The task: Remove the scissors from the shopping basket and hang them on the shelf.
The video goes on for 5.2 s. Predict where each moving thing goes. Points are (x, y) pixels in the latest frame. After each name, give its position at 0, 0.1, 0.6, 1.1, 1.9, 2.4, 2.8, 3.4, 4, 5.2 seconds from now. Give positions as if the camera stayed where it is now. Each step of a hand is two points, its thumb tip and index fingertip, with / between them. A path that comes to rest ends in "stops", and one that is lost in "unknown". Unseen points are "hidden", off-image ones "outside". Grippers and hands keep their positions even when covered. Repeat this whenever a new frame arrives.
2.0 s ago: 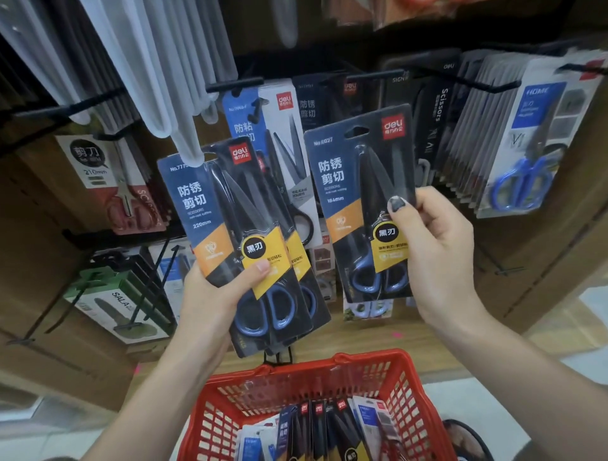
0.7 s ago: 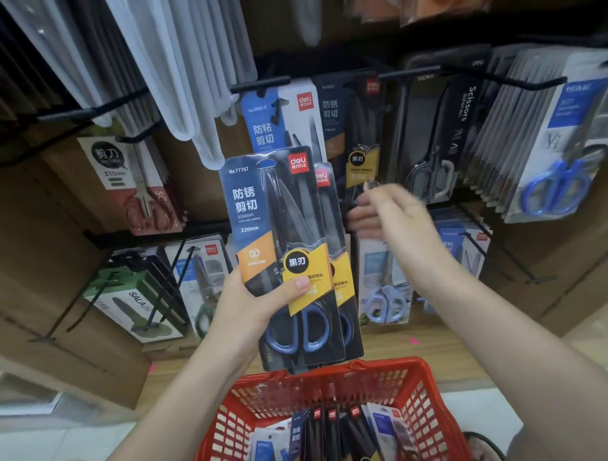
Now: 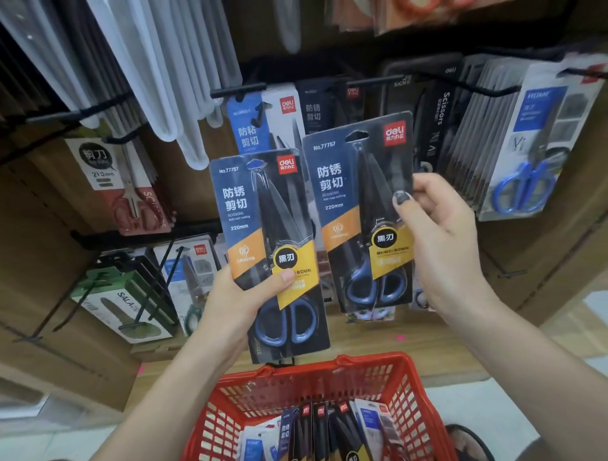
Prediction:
large dark blue Deli scissors pack: (364, 214) (361, 209) (356, 208) (342, 163) (341, 92) (341, 92) (341, 92) (341, 92) hidden hidden
large dark blue Deli scissors pack: (272, 257) (270, 256) (266, 256) (277, 264) (313, 232) (363, 216) (349, 215) (352, 213) (342, 169) (341, 227)
left hand: (291, 271)/(285, 250) (289, 271)/(282, 250) (283, 272)/(275, 250) (296, 280)/(287, 258) (334, 247)/(325, 226) (321, 202)/(312, 175) (281, 228)/(290, 188) (272, 225)/(284, 188) (276, 227)/(288, 185) (298, 371)/(292, 362)
right hand: (396, 196)/(383, 189) (398, 192)/(384, 186) (392, 186)/(382, 178) (371, 146)/(366, 135) (333, 209)/(325, 205) (377, 218)/(378, 198) (371, 221)/(372, 202) (369, 213)/(376, 209) (351, 163)/(367, 159) (332, 333)/(344, 339)

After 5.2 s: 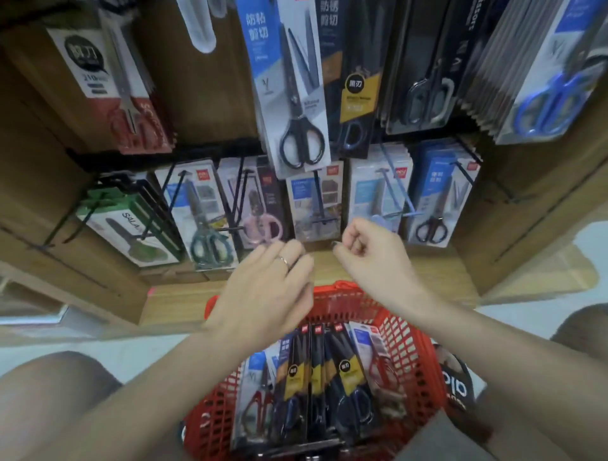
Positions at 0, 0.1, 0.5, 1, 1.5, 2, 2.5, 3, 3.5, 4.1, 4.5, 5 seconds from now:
large dark blue Deli scissors pack: (351, 380) (351, 380) (349, 384) (349, 383) (346, 383) (342, 380) (337, 378) (322, 376) (321, 374) (345, 359) (392, 348) (435, 249)
large dark blue Deli scissors pack: (291, 382) (291, 382) (290, 383) (295, 380) (297, 380) (298, 378) (292, 377) (289, 380) (289, 381) (294, 366) (303, 346) (304, 255)
left hand: (303, 279)/(298, 271) (302, 321)/(295, 312) (306, 383)/(279, 370) (314, 408)/(285, 378) (314, 399)/(287, 367) (302, 395)/(321, 363) (307, 371)/(276, 351) (286, 361)/(292, 374) (292, 354)/(296, 382) (296, 331)/(293, 336) (298, 293)/(297, 293) (322, 215)/(318, 205)
right hand: (337, 249)/(348, 253) (324, 292)/(334, 298) (339, 374)/(354, 359) (345, 378)/(349, 350) (336, 383)/(345, 353) (340, 373)/(344, 362) (328, 364)/(341, 351) (297, 353)/(319, 349) (293, 361)/(319, 344) (308, 355)/(314, 334) (336, 319)/(348, 300) (396, 225)/(377, 219)

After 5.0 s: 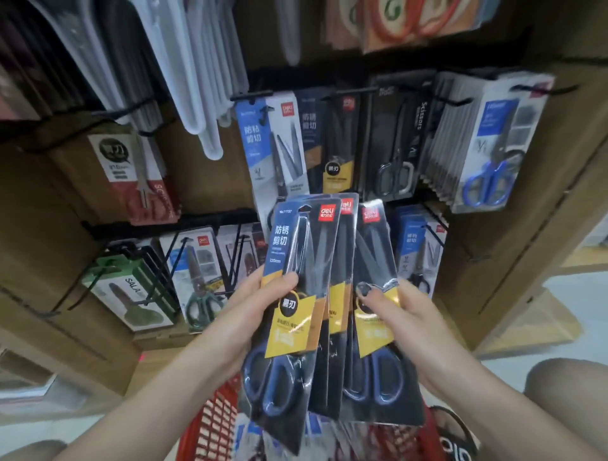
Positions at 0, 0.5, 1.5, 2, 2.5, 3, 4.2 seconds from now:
large dark blue Deli scissors pack: (382, 314) (365, 208) (332, 151) (332, 128) stops
small dark blue Deli scissors pack: hidden hidden (323, 219) (343, 220) (337, 214) (323, 224) (350, 185)
large dark blue Deli scissors pack: hidden (288, 241) (316, 224) (331, 216) (328, 224) (311, 230) (297, 207)
large dark blue Deli scissors pack: (290, 318) (243, 263) (278, 245) (295, 235) (288, 242) (273, 242) (258, 228)
left hand: (305, 282)/(304, 271) (244, 233)/(252, 231) (279, 213)/(280, 213) (293, 203)/(293, 202) (286, 206)/(291, 205) (262, 211)/(274, 213) (254, 203)/(251, 197)
right hand: (367, 289)/(354, 283) (379, 216)/(372, 201) (339, 160)/(358, 168) (330, 199)/(314, 205) (331, 203)/(305, 216) (311, 221)/(290, 221) (376, 219)/(368, 217)

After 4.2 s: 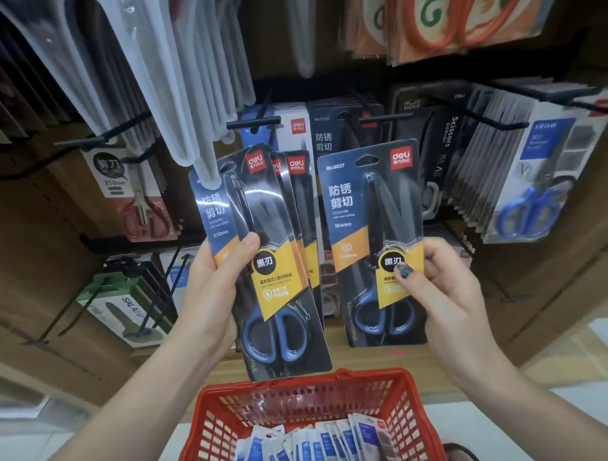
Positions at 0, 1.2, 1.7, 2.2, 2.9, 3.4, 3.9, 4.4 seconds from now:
small dark blue Deli scissors pack: (376, 244) (352, 161) (352, 161) (352, 161) (352, 161) hidden hidden hidden
large dark blue Deli scissors pack: (306, 242) (331, 246) (353, 258) (358, 252) (378, 240) (358, 193) (352, 174) (352, 174)
small dark blue Deli scissors pack: (293, 245) (316, 250) (336, 259) (306, 247) (315, 251) (318, 255) (334, 263) (381, 269)
large dark blue Deli scissors pack: (261, 264) (284, 270) (297, 275) (268, 264) (272, 267) (276, 271) (290, 274) (289, 278)
left hand: (257, 239)/(255, 225) (282, 243)/(274, 233) (295, 254)/(294, 241) (267, 240)/(259, 226) (273, 248)/(266, 233) (281, 248)/(269, 234) (289, 254)/(284, 241) (300, 261)/(288, 242)
right hand: (401, 265)/(391, 261) (372, 210)/(372, 211) (351, 261)/(331, 275) (380, 256)/(367, 280) (414, 251)/(392, 270) (383, 199)/(372, 207) (342, 244)/(326, 258) (395, 248)/(376, 263)

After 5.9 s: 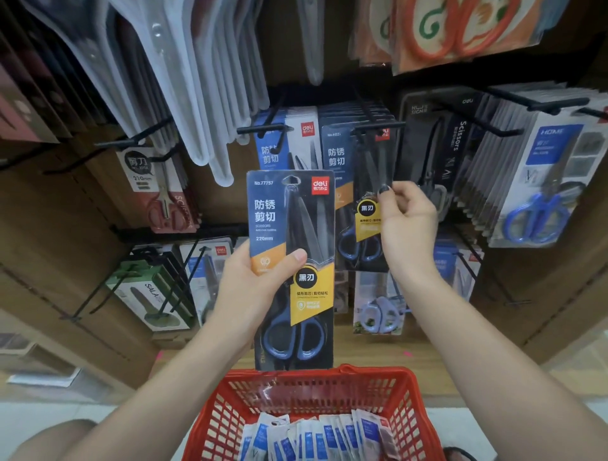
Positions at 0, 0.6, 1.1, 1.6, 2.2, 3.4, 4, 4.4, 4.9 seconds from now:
small dark blue Deli scissors pack: (363, 198) (358, 136) (358, 136) (358, 136) hidden hidden hidden hidden hidden
large dark blue Deli scissors pack: (293, 270) (324, 244) (363, 246) (361, 235) (356, 201) (353, 265) stops
left hand: (303, 255)/(295, 241) (333, 225)/(325, 215) (319, 215)/(319, 192) (315, 256)/(304, 206) (316, 249)/(307, 204) outside outside/(304, 439) outside outside
right hand: (386, 190)/(376, 194) (341, 232)/(338, 222) (378, 252)/(375, 241) (377, 227)/(385, 236) (367, 197)/(388, 198) outside/(382, 441) outside/(381, 436) outside/(379, 438) outside/(394, 451)

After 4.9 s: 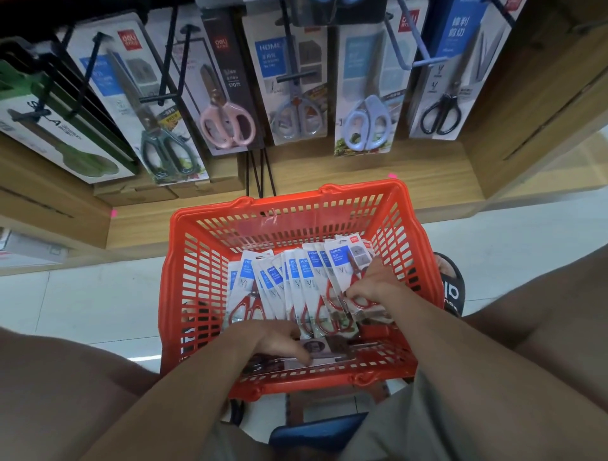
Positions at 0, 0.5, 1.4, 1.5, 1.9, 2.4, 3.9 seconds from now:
red and white scissors pack: (299, 354) (273, 336) (288, 303) (288, 299) (270, 295) (267, 298) (104, 236)
red and white scissors pack: (318, 364) (318, 364) (318, 364) (318, 364) (318, 364) (314, 358) (88, 261)
left hand: (313, 362)/(301, 332) (293, 316)/(291, 307) (285, 295)/(291, 289) (297, 303)/(302, 299) (272, 287)/(267, 287) (267, 284)/(255, 277) (138, 243)/(133, 249)
right hand: (348, 296)/(376, 261) (344, 291)/(359, 288) (350, 286)/(364, 274) (352, 285)/(365, 273) (318, 332)/(326, 331) (311, 362)/(315, 349) (165, 182)/(159, 159)

